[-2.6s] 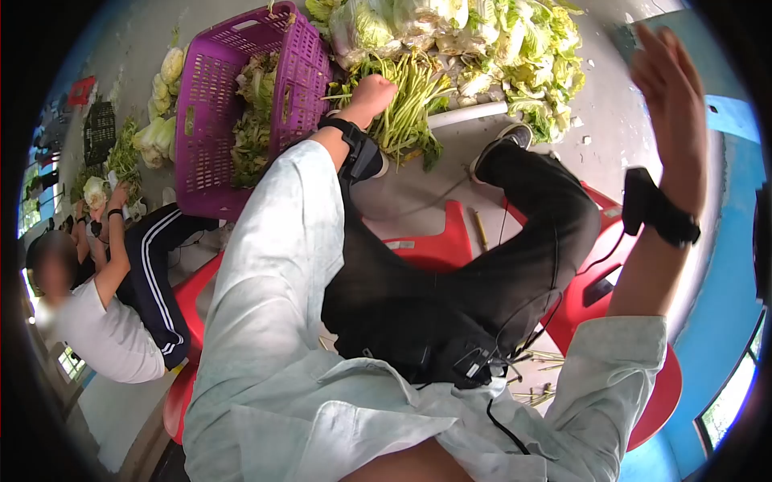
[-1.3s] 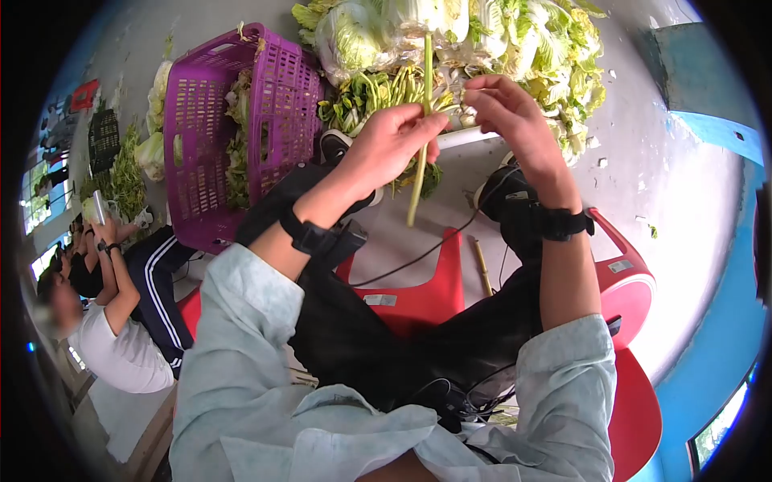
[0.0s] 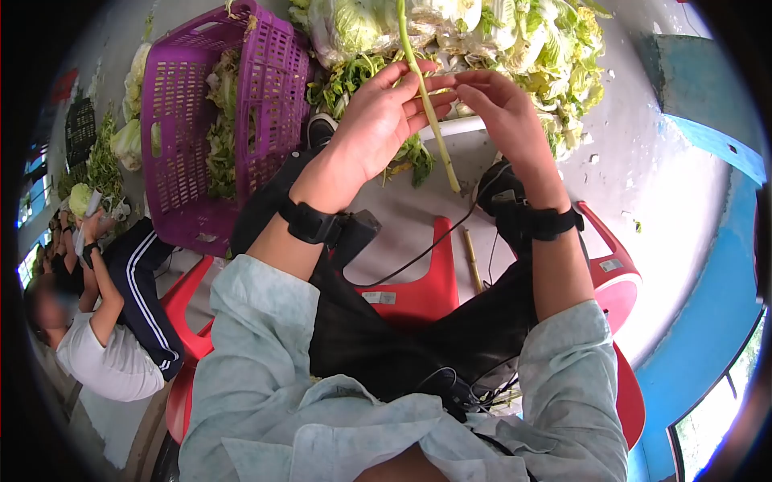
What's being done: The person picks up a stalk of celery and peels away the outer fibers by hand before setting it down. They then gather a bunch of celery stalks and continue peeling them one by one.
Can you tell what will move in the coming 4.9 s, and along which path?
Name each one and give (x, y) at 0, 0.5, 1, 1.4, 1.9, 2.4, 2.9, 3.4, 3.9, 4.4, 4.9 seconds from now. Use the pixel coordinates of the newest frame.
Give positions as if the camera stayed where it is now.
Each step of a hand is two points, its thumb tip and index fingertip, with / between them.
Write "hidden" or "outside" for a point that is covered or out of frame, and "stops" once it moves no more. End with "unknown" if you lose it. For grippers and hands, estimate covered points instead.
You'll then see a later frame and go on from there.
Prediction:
celery stalk: (425, 96) (390, 60) (385, 47) (377, 52) (357, 38) (345, 50) (376, 63) (383, 46) (416, 54) (484, 83) (478, 94)
left hand: (417, 72)/(435, 69) (378, 47)/(388, 43) (407, 52)/(413, 51) (386, 46)/(388, 45) (444, 82)/(433, 65) (461, 93)/(449, 73) (450, 83)/(440, 68) (433, 102)/(436, 82) (441, 109)/(437, 96) (456, 163)/(455, 154) (456, 170)/(452, 159)
right hand: (465, 88)/(459, 80) (461, 110)/(448, 110) (465, 96)/(458, 96) (465, 94)/(462, 84) (462, 101)/(465, 91) (465, 96)/(474, 99) (471, 89)/(472, 93) (464, 122)/(473, 115) (467, 142)/(472, 140) (484, 83)/(472, 82) (602, 126)/(613, 128)

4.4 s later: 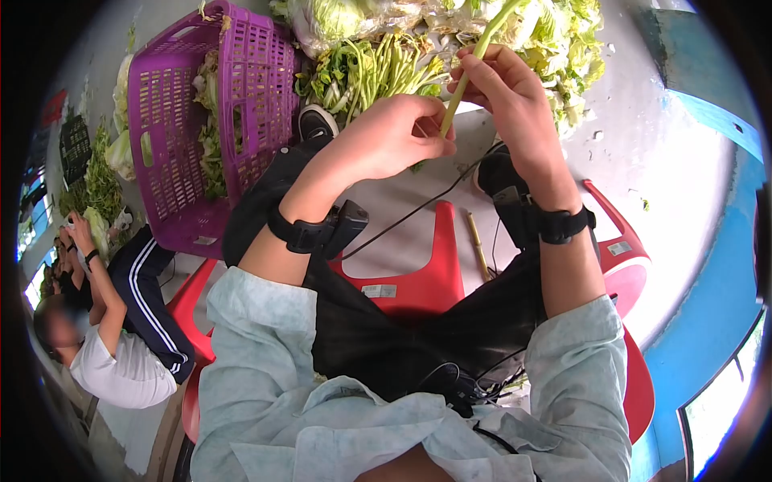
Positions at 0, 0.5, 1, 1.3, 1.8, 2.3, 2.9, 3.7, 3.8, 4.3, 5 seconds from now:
celery stalk: (473, 60) (470, 73) (477, 87) (468, 78) (497, 93) (514, 118) stops
celery stalk: hidden hidden hidden hidden hidden hidden hidden (369, 89) (367, 90) (357, 90) (400, 75)
left hand: (446, 149)/(445, 139) (448, 156)/(443, 145) (450, 158)/(447, 145) (452, 145)/(451, 134) (456, 169)/(449, 144) (459, 162)/(452, 136) (396, 112)/(392, 109) (382, 120)/(365, 107) (385, 124)/(369, 116) (392, 112)/(387, 113) (434, 81)/(432, 75)
right hand: (470, 60)/(457, 60) (608, 103)/(622, 106) (641, 428)/(643, 448) (523, 82)/(527, 77) (488, 115)/(485, 120) (538, 137)/(546, 128) (566, 83)/(562, 75) (556, 84)/(553, 75) (553, 82)/(549, 74) (540, 82)/(536, 73) (477, 132)/(472, 120)

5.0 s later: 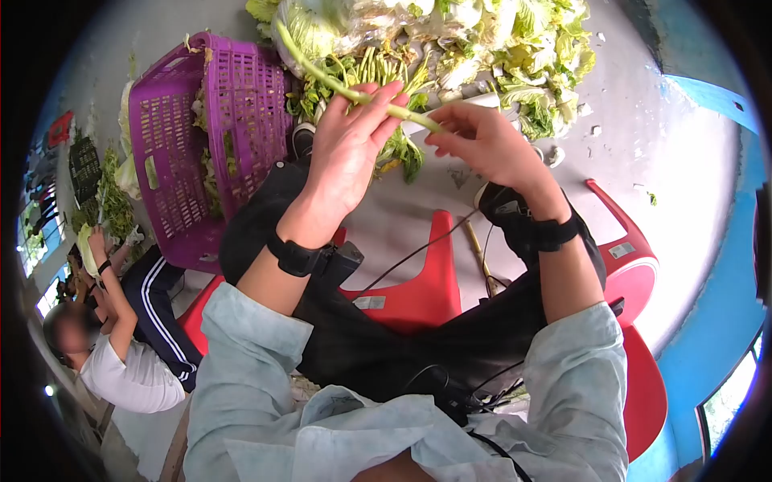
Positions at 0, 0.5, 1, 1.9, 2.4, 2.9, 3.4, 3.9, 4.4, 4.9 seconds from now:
celery stalk: (350, 93) (373, 82) (393, 89) (380, 78) (440, 125) (425, 115) (453, 124) (456, 117) (459, 110) (459, 110)
left hand: (380, 94)/(380, 88) (376, 85)/(377, 70) (401, 101)/(404, 87) (387, 91)/(388, 74) (428, 148)/(441, 140) (416, 118)/(426, 128) (431, 146)/(433, 141) (429, 158)/(429, 148) (417, 165)/(419, 153) (437, 137)/(434, 134)
right hand: (436, 139)/(434, 127) (415, 122)/(421, 124) (417, 133)/(426, 127) (444, 105)/(442, 93) (444, 97)/(438, 94) (486, 65)/(480, 55) (452, 104)/(451, 102) (484, 95)/(494, 91) (497, 91)/(508, 100) (552, 80)/(554, 85)

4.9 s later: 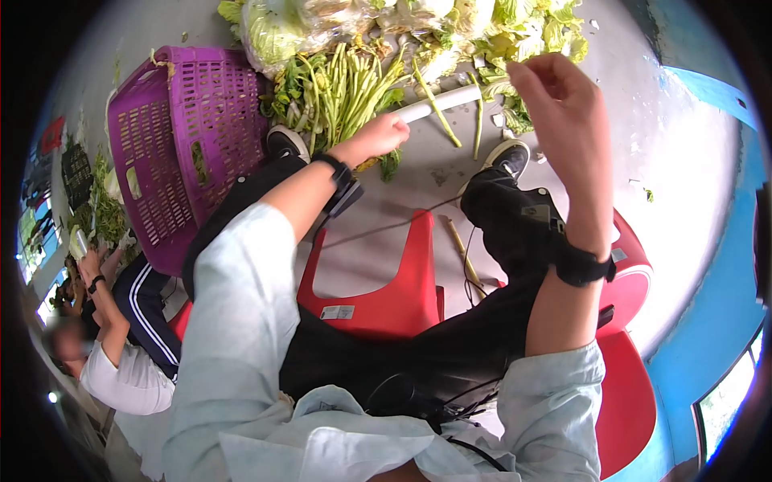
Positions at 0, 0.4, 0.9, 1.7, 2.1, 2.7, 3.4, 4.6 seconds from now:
celery stalk: (434, 105) (453, 103) (389, 145) stops
left hand: (407, 136)/(406, 133) (453, 113)/(446, 99) (379, 112)/(373, 107) (356, 119)/(343, 122) (338, 118)/(320, 114) (355, 126)/(346, 120) (373, 121)/(355, 112) (361, 114)/(367, 99)
right hand: (518, 70)/(524, 76) (560, 72)/(562, 83) (515, 65)/(524, 75) (480, 69)/(491, 74) (470, 70)/(482, 77) (469, 65)/(480, 68) (446, 83)/(458, 82) (369, 100)/(378, 96)

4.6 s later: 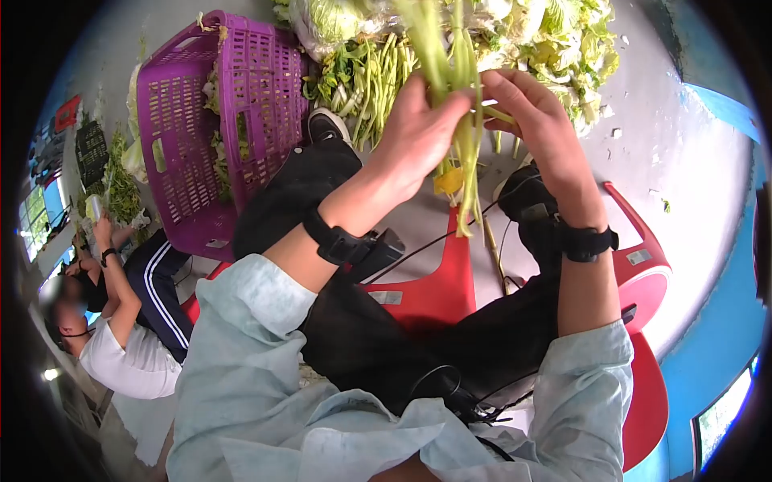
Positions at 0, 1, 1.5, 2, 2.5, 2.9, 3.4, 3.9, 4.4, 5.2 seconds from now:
bunch of celery stalks: (451, 90) (358, 68) (398, 82) (409, 75) (397, 89) (406, 77) (408, 72) (418, 60) (403, 71) (404, 68)
left hand: (469, 93)/(467, 82) (392, 62)/(386, 53) (433, 83)/(436, 81) (453, 73)/(449, 67) (438, 71)/(440, 67) (443, 79)/(443, 73) (445, 73)/(444, 69) (455, 58)/(458, 52) (435, 46)/(442, 45) (437, 52)/(440, 40)
right hand: (487, 82)/(479, 81) (439, 70)/(428, 61) (437, 91)/(433, 80) (490, 40)/(477, 41) (488, 42)/(478, 46) (480, 50)/(472, 53) (485, 50)/(481, 53) (489, 28)/(476, 34) (504, 28)/(492, 32) (507, 28)/(497, 21)

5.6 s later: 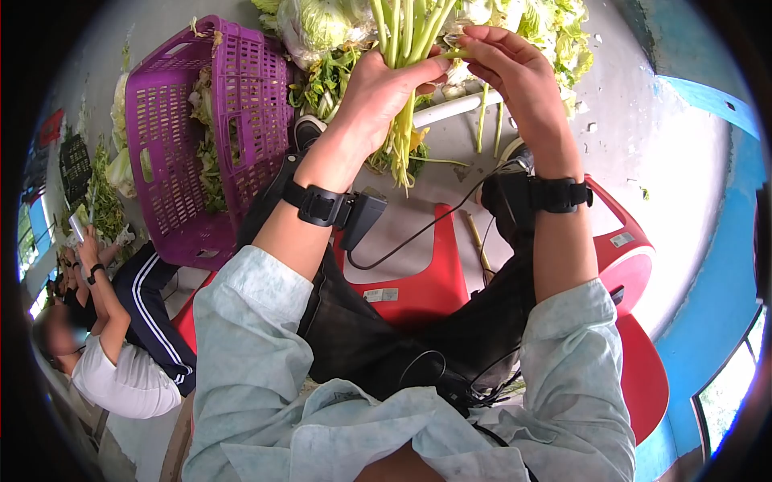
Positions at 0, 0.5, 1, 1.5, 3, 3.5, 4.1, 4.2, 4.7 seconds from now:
bunch of celery stalks: (404, 70) (401, 70) (441, 89) (402, 63) (384, 62) (387, 64) (396, 66) (403, 66) (390, 61)
left hand: (444, 63)/(442, 54) (436, 55)/(434, 54) (474, 86)/(473, 93) (413, 36)/(425, 35) (389, 37)/(411, 47) (403, 51)/(406, 33) (417, 74)/(421, 46) (422, 78)/(427, 52) (407, 62)/(408, 36)
right hand: (477, 42)/(467, 32) (516, 54)/(513, 36) (508, 42)/(493, 37) (462, 70)/(452, 63) (458, 74)/(447, 62) (466, 70)/(467, 62) (466, 75)/(467, 62) (467, 78)/(469, 65) (514, 44)/(502, 45)

